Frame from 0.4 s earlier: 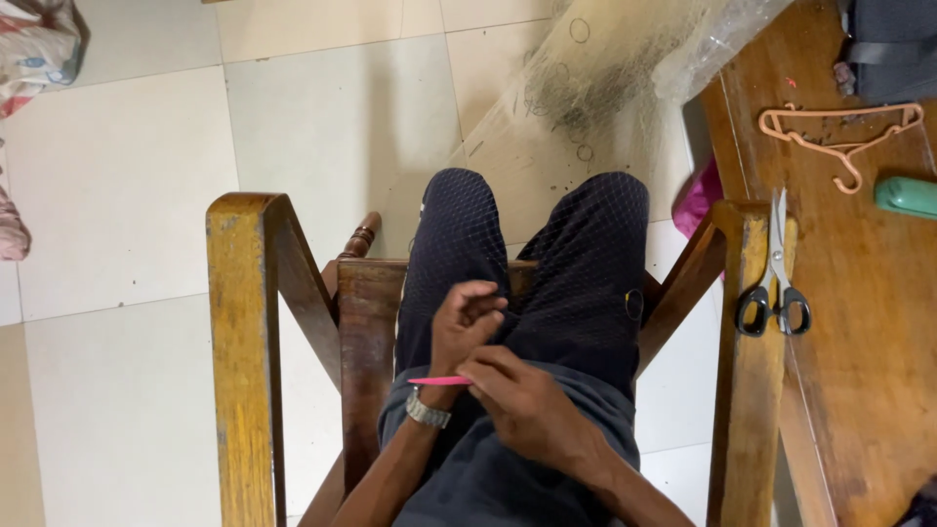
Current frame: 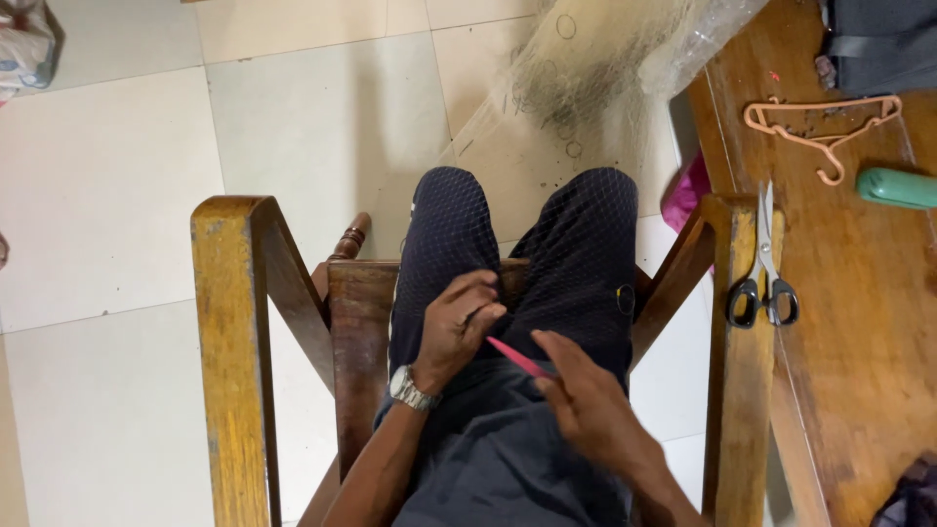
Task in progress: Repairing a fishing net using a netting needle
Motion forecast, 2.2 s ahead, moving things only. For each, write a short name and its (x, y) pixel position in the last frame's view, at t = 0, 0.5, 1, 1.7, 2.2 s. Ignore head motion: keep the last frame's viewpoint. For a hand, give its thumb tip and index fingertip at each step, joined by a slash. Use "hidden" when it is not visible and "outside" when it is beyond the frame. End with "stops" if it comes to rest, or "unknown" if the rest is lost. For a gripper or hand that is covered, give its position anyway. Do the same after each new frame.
pink netting needle: (521, 360) (624, 312) (262, 505) (244, 511) (214, 505)
left hand: (500, 305)/(497, 303) (504, 298)/(496, 320) (462, 283)/(467, 281) (497, 282)/(475, 277) (493, 287)/(475, 279)
right hand: (540, 381)/(533, 335) (620, 318)/(611, 313) (302, 481)/(278, 479) (274, 499)/(253, 493) (251, 498)/(238, 487)

